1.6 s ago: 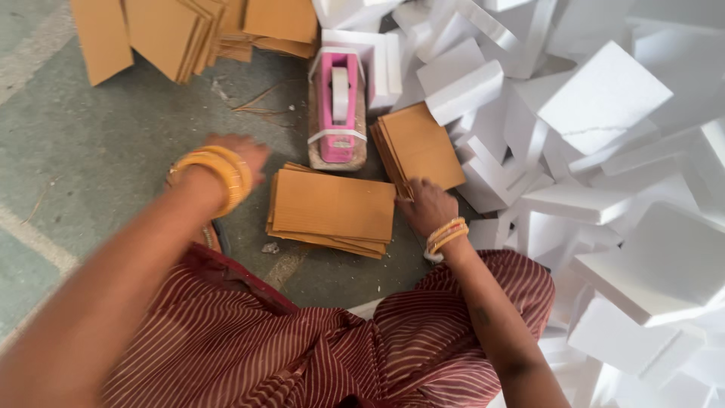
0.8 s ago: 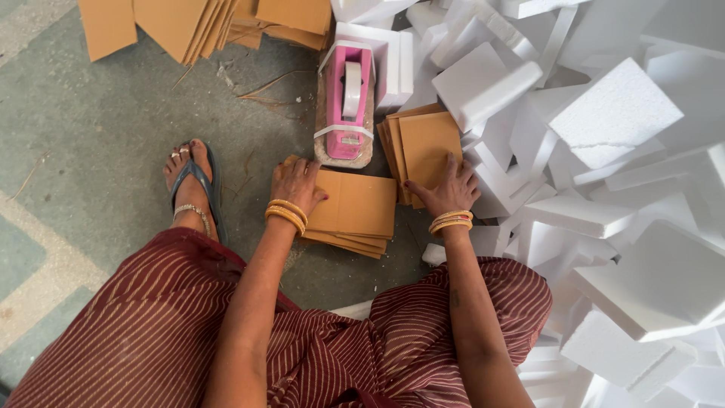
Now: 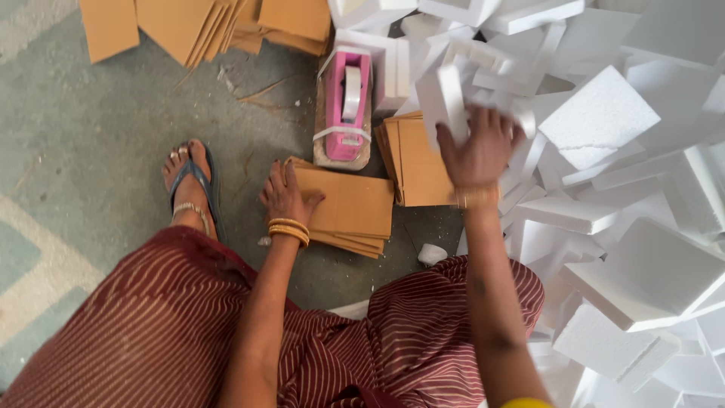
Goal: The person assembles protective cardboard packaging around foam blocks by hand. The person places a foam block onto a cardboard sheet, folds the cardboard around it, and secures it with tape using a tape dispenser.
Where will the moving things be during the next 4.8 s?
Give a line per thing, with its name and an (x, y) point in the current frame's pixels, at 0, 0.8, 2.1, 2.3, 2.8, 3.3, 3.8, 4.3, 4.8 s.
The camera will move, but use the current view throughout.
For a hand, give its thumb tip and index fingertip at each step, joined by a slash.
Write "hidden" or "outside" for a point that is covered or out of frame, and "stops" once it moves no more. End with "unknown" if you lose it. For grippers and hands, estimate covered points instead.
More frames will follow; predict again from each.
white L-shaped foam block: (455, 102) (376, 214) (363, 211) (362, 211) (354, 215) (355, 218) (363, 213) stops
large brown cardboard sheet: (343, 203) (323, 202) (353, 243) (347, 239) (395, 199) (371, 189) (377, 176) hidden hidden
small brown cardboard sheet: (424, 162) (424, 162) (424, 162) (424, 162) (424, 162) (424, 162) (424, 162) (445, 167) (436, 172)
left hand: (322, 196)/(287, 161) (310, 203)/(284, 184) (336, 216)/(326, 185) (329, 212)/(324, 181) (323, 216)/(320, 185) (340, 207)/(351, 182) (346, 197)/(360, 162) (358, 201)/(347, 177) (359, 198)/(347, 176)
right hand: (441, 129)/(467, 112) (332, 250)/(373, 197) (359, 232)/(368, 202) (389, 205)/(411, 178) (375, 226)/(394, 193) (356, 224)/(373, 204) (361, 199)/(375, 177) (411, 181)/(456, 157) (408, 183)/(465, 158)

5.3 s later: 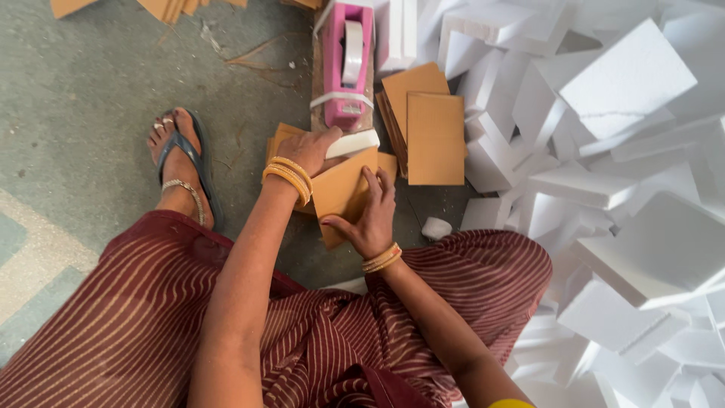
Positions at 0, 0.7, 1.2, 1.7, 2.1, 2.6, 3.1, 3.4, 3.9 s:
white L-shaped foam block: (352, 144) (354, 150) (352, 157) (334, 156) (334, 155) (339, 147) (331, 144) (329, 142) (344, 144)
left hand: (344, 154)/(334, 137) (359, 166)/(343, 142) (337, 177)/(334, 148) (340, 181)/(304, 143) (335, 170)/(313, 153) (335, 160)/(318, 130) (323, 164)/(304, 115) (334, 159)/(300, 130) (323, 155)/(320, 128)
right hand: (323, 221)/(369, 167) (347, 182)/(363, 162) (343, 172)/(362, 134) (335, 173)/(350, 142) (337, 169)/(348, 146) (332, 163)/(349, 142) (329, 164)/(347, 141) (332, 166)/(345, 142) (335, 163)/(350, 139)

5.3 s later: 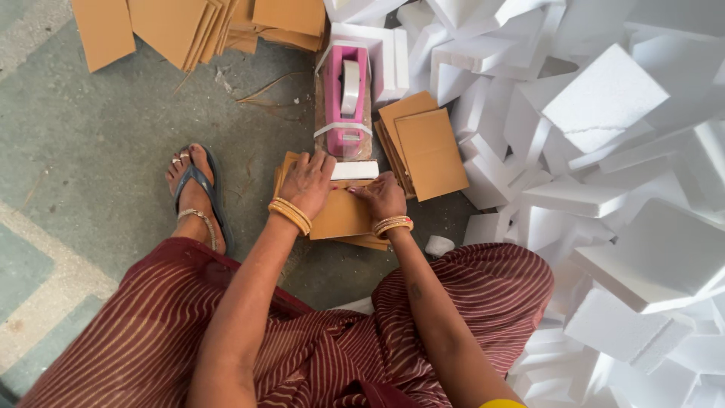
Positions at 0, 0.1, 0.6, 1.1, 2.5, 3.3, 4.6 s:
white L-shaped foam block: (353, 171) (354, 169) (351, 178) (343, 174) (331, 168) (357, 176) (358, 184)
small brown cardboard sheet: (342, 211) (340, 211) (340, 210) (344, 211) (328, 199) (349, 206) (349, 210)
left hand: (330, 183)/(328, 165) (326, 181)/(329, 164) (325, 187)/(329, 164) (323, 182)/(327, 161) (366, 228)/(356, 220) (339, 181)/(335, 163) (333, 189)/(334, 170)
right hand: (351, 189)/(377, 181) (355, 191)/(378, 172) (346, 145)/(346, 120) (340, 149)/(356, 109) (352, 189)/(346, 156) (351, 113)/(353, 123) (369, 154)/(371, 130)

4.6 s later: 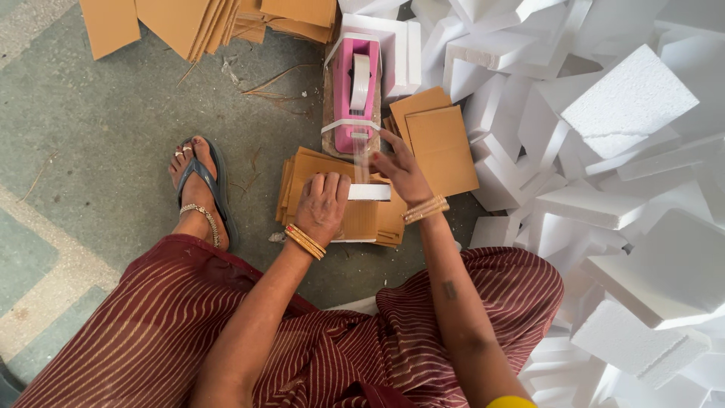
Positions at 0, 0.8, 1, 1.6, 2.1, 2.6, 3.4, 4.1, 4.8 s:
white L-shaped foam block: (367, 193) (369, 209) (364, 210) (340, 192) (363, 195) (372, 157) (366, 192) (363, 193) (365, 233)
small brown cardboard sheet: (358, 220) (356, 232) (357, 236) (348, 212) (358, 198) (366, 186) hidden hidden hidden
left hand: (341, 198)/(343, 178) (345, 207)/(348, 189) (338, 208)/(338, 188) (348, 219)/(329, 161) (345, 201)/(339, 173) (350, 169)/(338, 142) (339, 197)/(338, 174) (345, 200)/(341, 175) (337, 228)/(344, 208)
right hand: (379, 160)/(382, 134) (363, 184)/(385, 141) (363, 178)/(382, 143) (362, 212)/(365, 181) (366, 112)/(365, 124) (364, 202)/(364, 201) (390, 187)/(391, 178) (355, 158)/(363, 122) (368, 186)/(381, 152)

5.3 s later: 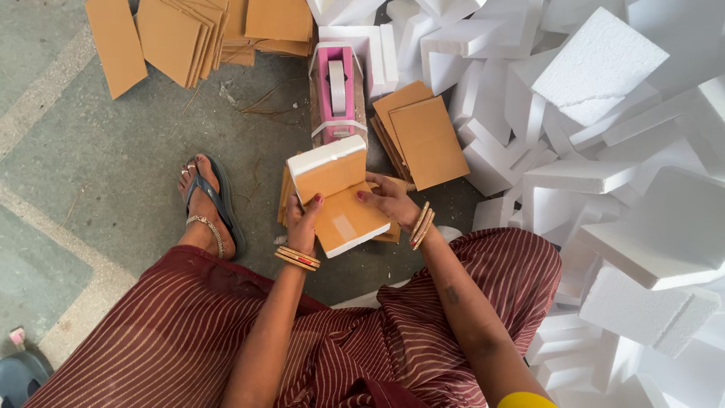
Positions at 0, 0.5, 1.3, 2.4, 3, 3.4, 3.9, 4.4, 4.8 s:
white L-shaped foam block: (331, 164) (338, 183) (373, 208) hidden hidden hidden hidden hidden hidden
small brown cardboard sheet: (341, 204) (353, 204) (374, 235) hidden hidden hidden hidden hidden hidden
white L-shaped foam block: (599, 66) (599, 66) (599, 66) (594, 69) (554, 67) (557, 92) (559, 79) (387, 208) (385, 225)
large brown cardboard sheet: (326, 177) (326, 177) (326, 177) (384, 225) (358, 217) (348, 219) (321, 220) (309, 227) (292, 230)
left hand: (318, 199)/(312, 190) (308, 228)/(302, 188) (293, 256)/(286, 224) (302, 216)/(275, 184) (306, 211)/(283, 191) (303, 209)/(281, 192) (305, 209)/(283, 198) (328, 211)/(305, 183) (335, 213)/(299, 188)
right hand: (360, 195)/(357, 178) (359, 192)/(367, 155) (400, 232)/(407, 193) (562, 117)/(648, 54) (543, 100)/(579, 66) (558, 79)/(608, 61) (566, 96)/(600, 77) (375, 242)/(394, 216) (361, 262)/(376, 232)

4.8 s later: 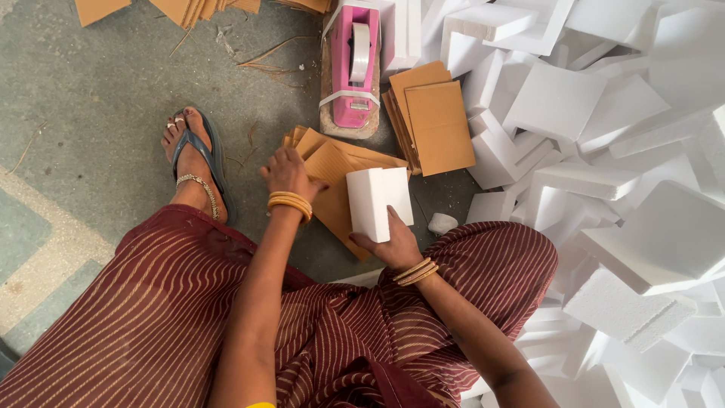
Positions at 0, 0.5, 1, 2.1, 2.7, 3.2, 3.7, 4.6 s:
white L-shaped foam block: (378, 202) (368, 179) (367, 174) (336, 179) (345, 179) (344, 148) (353, 160) (354, 161)
large brown cardboard sheet: (332, 193) (311, 166) (351, 207) hidden hidden hidden hidden hidden
small brown cardboard sheet: (439, 128) (439, 128) (439, 128) (439, 128) (438, 105) (342, 185) (335, 199) (345, 200)
left hand: (326, 183)/(292, 152) (301, 162)/(278, 166) (354, 177)/(330, 155) (326, 160)/(336, 137) (332, 161)/(341, 140) (331, 156)/(344, 136) (347, 185)/(348, 146) (337, 175)/(338, 150)
right hand: (353, 236)/(370, 208) (336, 205)/(351, 192) (330, 218)/(342, 181) (346, 193)/(361, 187) (408, 138)/(457, 97) (325, 216)/(358, 180) (334, 197)/(356, 170) (349, 178)/(360, 138)

